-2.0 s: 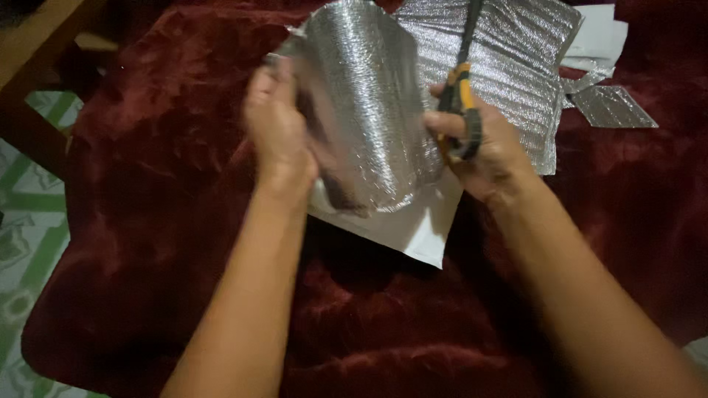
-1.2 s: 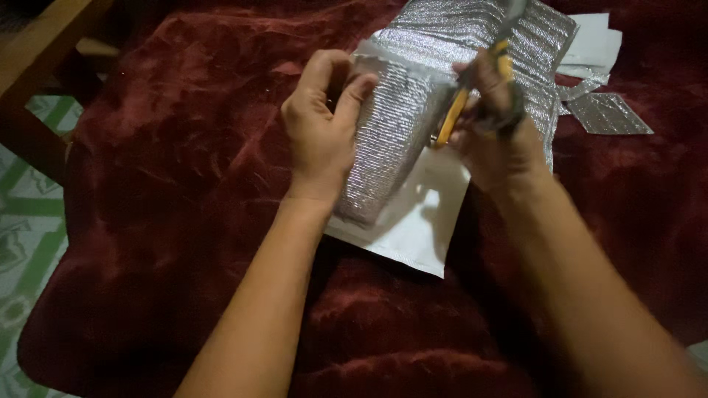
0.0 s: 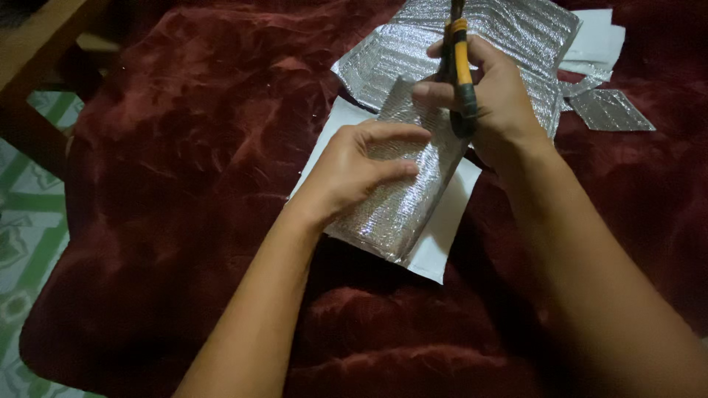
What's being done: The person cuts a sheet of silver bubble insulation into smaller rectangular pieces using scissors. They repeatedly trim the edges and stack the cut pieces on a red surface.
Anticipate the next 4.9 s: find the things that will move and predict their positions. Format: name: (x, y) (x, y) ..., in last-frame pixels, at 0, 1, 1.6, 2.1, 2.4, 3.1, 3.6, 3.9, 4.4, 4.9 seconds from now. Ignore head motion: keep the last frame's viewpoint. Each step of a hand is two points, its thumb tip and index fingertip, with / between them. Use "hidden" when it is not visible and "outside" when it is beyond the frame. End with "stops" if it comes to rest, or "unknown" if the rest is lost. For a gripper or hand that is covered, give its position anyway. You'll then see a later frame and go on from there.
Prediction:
black and yellow scissors: (458, 50) (441, 88) (431, 133) (436, 184) (419, 185) (407, 163) (409, 177) (409, 167) (423, 169) (434, 170)
folded silver insulation piece: (404, 177) (375, 150) (361, 153) (318, 108) (299, 92) (311, 101) (320, 110) (332, 116) (348, 123) (362, 132)
left hand: (416, 175)/(424, 141) (391, 165)/(370, 107) (378, 156)/(351, 104) (321, 108)/(289, 79) (303, 90)/(270, 61) (322, 110)/(283, 64) (331, 122)/(295, 74) (345, 130)/(312, 77) (360, 138)/(333, 82) (375, 152)/(347, 91)
right hand: (417, 93)/(432, 57) (407, 124)/(421, 101) (403, 173)/(411, 151) (519, 198)/(405, 214) (501, 187)/(395, 222) (488, 145)/(384, 200) (466, 173)/(392, 208) (472, 157)/(394, 201) (475, 151)/(399, 192) (474, 152)/(410, 175)

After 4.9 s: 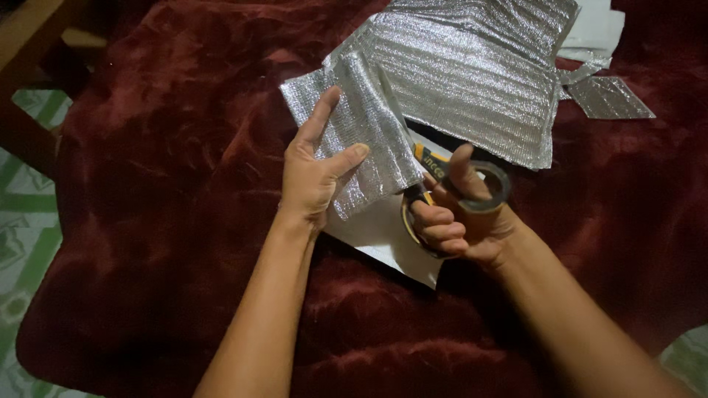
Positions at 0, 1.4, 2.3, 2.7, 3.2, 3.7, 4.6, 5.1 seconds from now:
black and yellow scissors: (429, 169) (426, 144) (446, 123) (440, 114) (414, 128) (429, 141) hidden hidden
folded silver insulation piece: (354, 133) (367, 171) (288, 102) (304, 105) (296, 79) (375, 141) (386, 139) (382, 127)
large white square insulation sheet: (378, 227) (378, 227) (378, 227) (402, 207) (416, 214) (424, 226) stops
left hand: (368, 153)/(337, 90) (381, 194)/(370, 130) (292, 117)/(265, 66) (293, 125)/(238, 60) (291, 92)/(210, 40) (359, 145)/(331, 112) (363, 150)/(340, 114) (356, 146)/(347, 137)
right hand: (469, 149)/(404, 174) (492, 133)/(417, 176) (421, 156)/(445, 132) (423, 159)/(454, 134) (418, 164)/(429, 128) (435, 133)/(436, 122) (420, 142)/(422, 128) (422, 125)/(417, 122)

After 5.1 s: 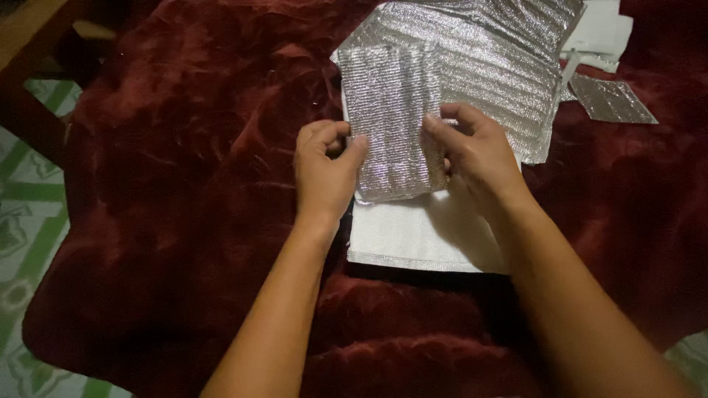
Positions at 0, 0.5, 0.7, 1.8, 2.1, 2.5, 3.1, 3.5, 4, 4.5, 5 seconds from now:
black and yellow scissors: hidden (428, 150) (428, 150) (428, 150) (428, 150) (428, 150) (428, 128) (444, 132) (421, 145) (419, 153) (417, 146)
folded silver insulation piece: (392, 122) (404, 93) (404, 94) (390, 124) (360, 121) (347, 117) (333, 116) (332, 105) (306, 97) (289, 85) (307, 84)
left hand: (364, 140)/(356, 131) (378, 114)/(377, 109) (381, 124)/(376, 124) (374, 133)/(333, 95) (370, 153)/(342, 89) (353, 132)/(347, 121) (340, 120)/(336, 117) (328, 102)/(340, 98) (304, 93)/(315, 83) (293, 86)/(296, 76) (318, 91)/(320, 85)
right hand: (431, 120)/(426, 119) (441, 108)/(429, 103) (434, 118)/(429, 121) (412, 133)/(421, 139) (393, 153)/(384, 158) (402, 157)/(400, 164) (434, 172)/(452, 129) (466, 163)/(468, 134) (478, 161)/(420, 165) (486, 152)/(409, 183) (492, 137)/(416, 150)

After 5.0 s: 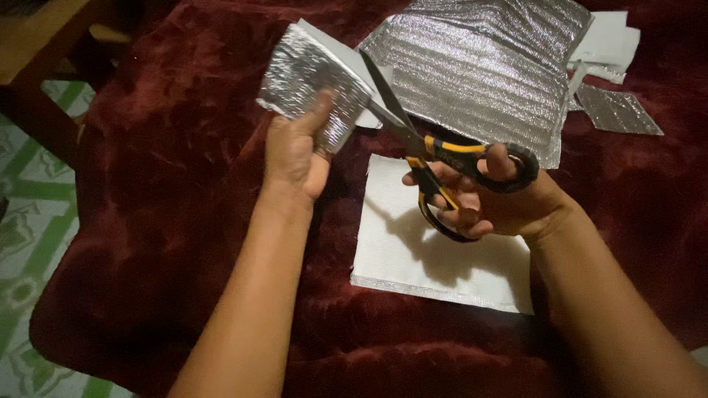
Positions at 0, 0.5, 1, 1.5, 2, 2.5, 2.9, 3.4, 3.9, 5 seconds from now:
black and yellow scissors: (425, 151) (421, 150) (422, 152) (415, 159) (406, 159) (410, 159) (414, 153) (411, 152) (406, 155) (443, 121)
folded silver insulation piece: (316, 88) (333, 100) (346, 108) (343, 111) (347, 114) (357, 127) (364, 134) (362, 138) (360, 145) (344, 182)
left hand: (328, 95)/(329, 89) (348, 111)/(342, 94) (359, 122)/(361, 115) (362, 110)/(358, 103) (362, 117)/(360, 112) (374, 131)/(372, 123) (387, 137)/(388, 134) (388, 146)/(387, 138) (385, 153)/(382, 142) (332, 190)/(339, 165)
right hand: (500, 143)/(423, 154) (492, 147)/(413, 178) (487, 146)/(406, 178) (482, 161)/(399, 189) (463, 163)/(390, 184) (474, 156)/(393, 185) (476, 148)/(398, 182) (465, 150)/(411, 177) (467, 155)/(409, 187) (443, 161)/(460, 131)

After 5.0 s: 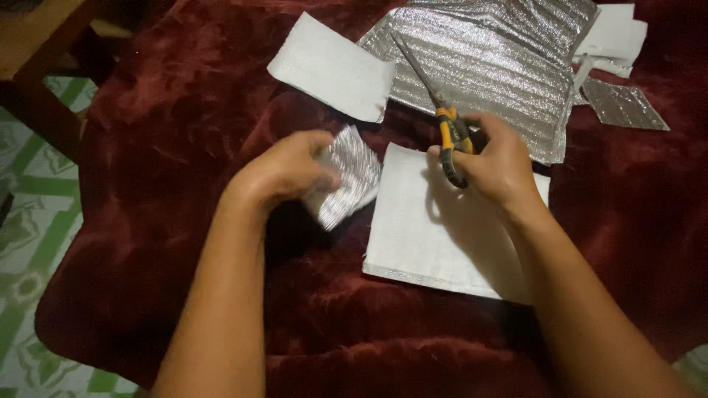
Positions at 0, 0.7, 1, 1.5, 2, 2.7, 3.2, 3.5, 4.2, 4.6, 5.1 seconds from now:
black and yellow scissors: (446, 116) (457, 100) (460, 98) (455, 79) (461, 95) (462, 93) (463, 88) (472, 89) (466, 99) (452, 105) (466, 83)
folded silver insulation piece: (345, 177) (340, 210) stops
white-backed silver insulation rectangle: (332, 67) (340, 60) (343, 65) (401, 122) (404, 152) (402, 127) (407, 150) (418, 156) (423, 164) (416, 169) (410, 148)
left hand: (332, 185)/(340, 160) (357, 109)/(329, 65) (330, 80)/(312, 70) (370, 130)/(366, 95) (360, 133)/(379, 118) (385, 123)/(334, 97) (401, 169)/(395, 140) (450, 206)/(393, 134) (325, 137)/(340, 134) (266, 116)/(302, 120) (438, 172)/(383, 83)
right hand: (445, 157)/(462, 126) (436, 142)/(467, 107) (438, 141)/(463, 112) (436, 122)/(444, 96) (456, 94)/(443, 113) (433, 123)/(434, 109) (432, 119)/(442, 100) (437, 123)/(458, 100) (440, 137)/(463, 108) (431, 137)/(452, 107) (430, 119)/(452, 90)

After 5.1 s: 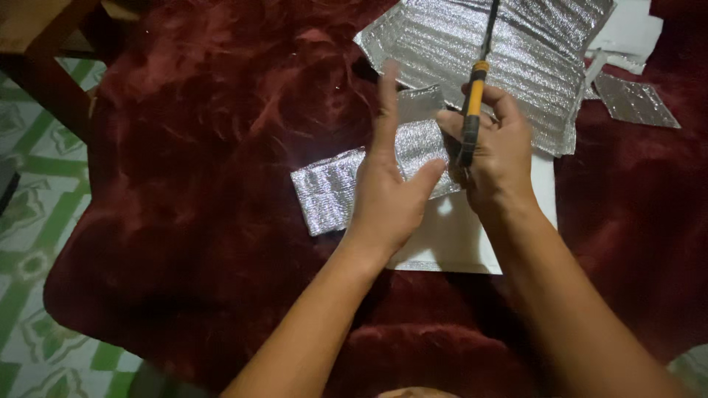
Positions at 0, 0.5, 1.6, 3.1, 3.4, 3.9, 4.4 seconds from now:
black and yellow scissors: (478, 80) (476, 83) (425, 192) (422, 165) (420, 165) (426, 159) (425, 155)
white-backed silver insulation rectangle: (420, 142) (423, 163) (311, 125) (352, 114) (356, 112) (368, 117) (367, 116)
left hand: (447, 167)/(396, 76) (426, 201)/(439, 140) (339, 133)/(302, 94) (382, 142)/(350, 84) (386, 142)/(356, 82) (398, 153)/(371, 86) (394, 149)/(372, 92)
right hand: (441, 114)/(463, 86) (441, 123)/(462, 92) (493, 193)/(410, 218) (489, 161)/(403, 197) (479, 165)/(403, 194) (485, 151)/(405, 184) (488, 146)/(404, 183)

